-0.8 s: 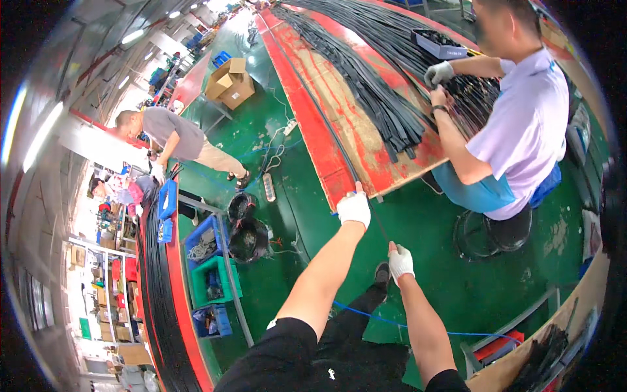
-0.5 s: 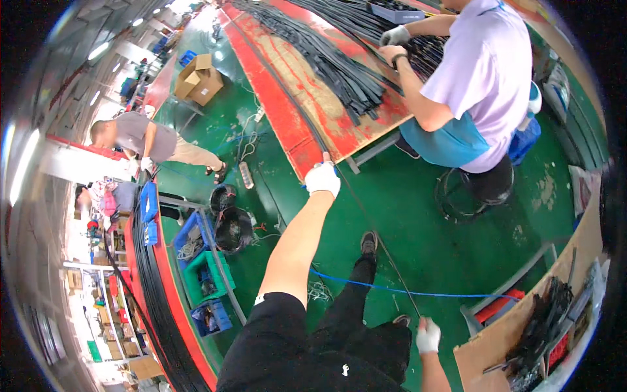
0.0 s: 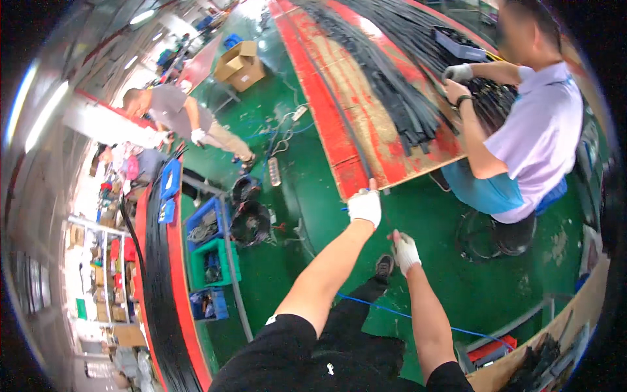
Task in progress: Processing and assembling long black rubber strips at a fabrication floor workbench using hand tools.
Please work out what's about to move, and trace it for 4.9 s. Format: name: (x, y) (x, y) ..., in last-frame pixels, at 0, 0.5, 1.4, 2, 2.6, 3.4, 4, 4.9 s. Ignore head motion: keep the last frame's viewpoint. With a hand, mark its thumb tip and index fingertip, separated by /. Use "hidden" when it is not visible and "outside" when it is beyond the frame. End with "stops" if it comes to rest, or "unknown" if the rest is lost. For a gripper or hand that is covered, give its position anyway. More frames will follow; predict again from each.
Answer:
long black rubber strip: (332, 96) (337, 105) (344, 112) (347, 109) (353, 130) (353, 136) (350, 123) (355, 136)
thin metal wire: (388, 223) (403, 274) (400, 271) (392, 212) (403, 260) (403, 279) (403, 273) (391, 234)
blue-handled cutters: (345, 208) (343, 203) (374, 200) (383, 202) (381, 224) (373, 225) (382, 219) (379, 224)
left hand: (371, 196)/(369, 181) (366, 194)/(365, 176) (369, 201)/(367, 179) (375, 206)/(373, 180) (378, 231)/(373, 203) (372, 232)/(370, 206) (379, 226)/(378, 199) (375, 231)/(375, 201)
right hand: (395, 231)/(388, 243) (422, 360)/(422, 364) (413, 323)/(409, 329) (398, 222)/(396, 228) (412, 290)/(409, 294) (414, 313)/(411, 317) (416, 312)/(414, 319) (389, 248)/(389, 256)

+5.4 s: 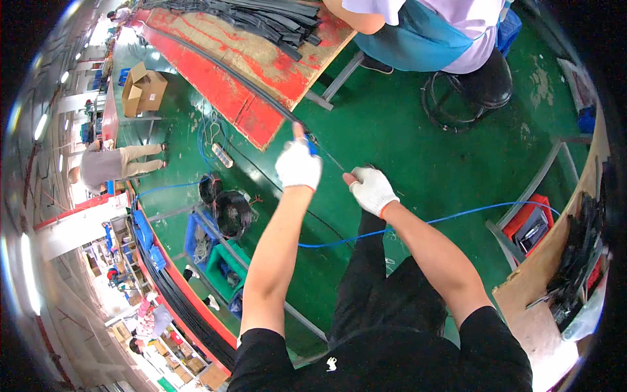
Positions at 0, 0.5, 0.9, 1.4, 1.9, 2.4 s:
long black rubber strip: (241, 79) (246, 82) (245, 86) (253, 90) stops
thin metal wire: (333, 160) (333, 160) (331, 164) (331, 164) (331, 164) (343, 180)
blue-handled cutters: (312, 147) (314, 154) (313, 158) (315, 165) stops
left hand: (311, 154)/(293, 125) (319, 166)/(297, 134) (315, 168)/(297, 135) (320, 175)/(300, 139) stops
right hand: (347, 177)/(353, 184) (346, 176)/(352, 186) (373, 149)/(367, 144) (318, 147)/(316, 145) (316, 148)/(322, 145) (327, 166)/(328, 155)

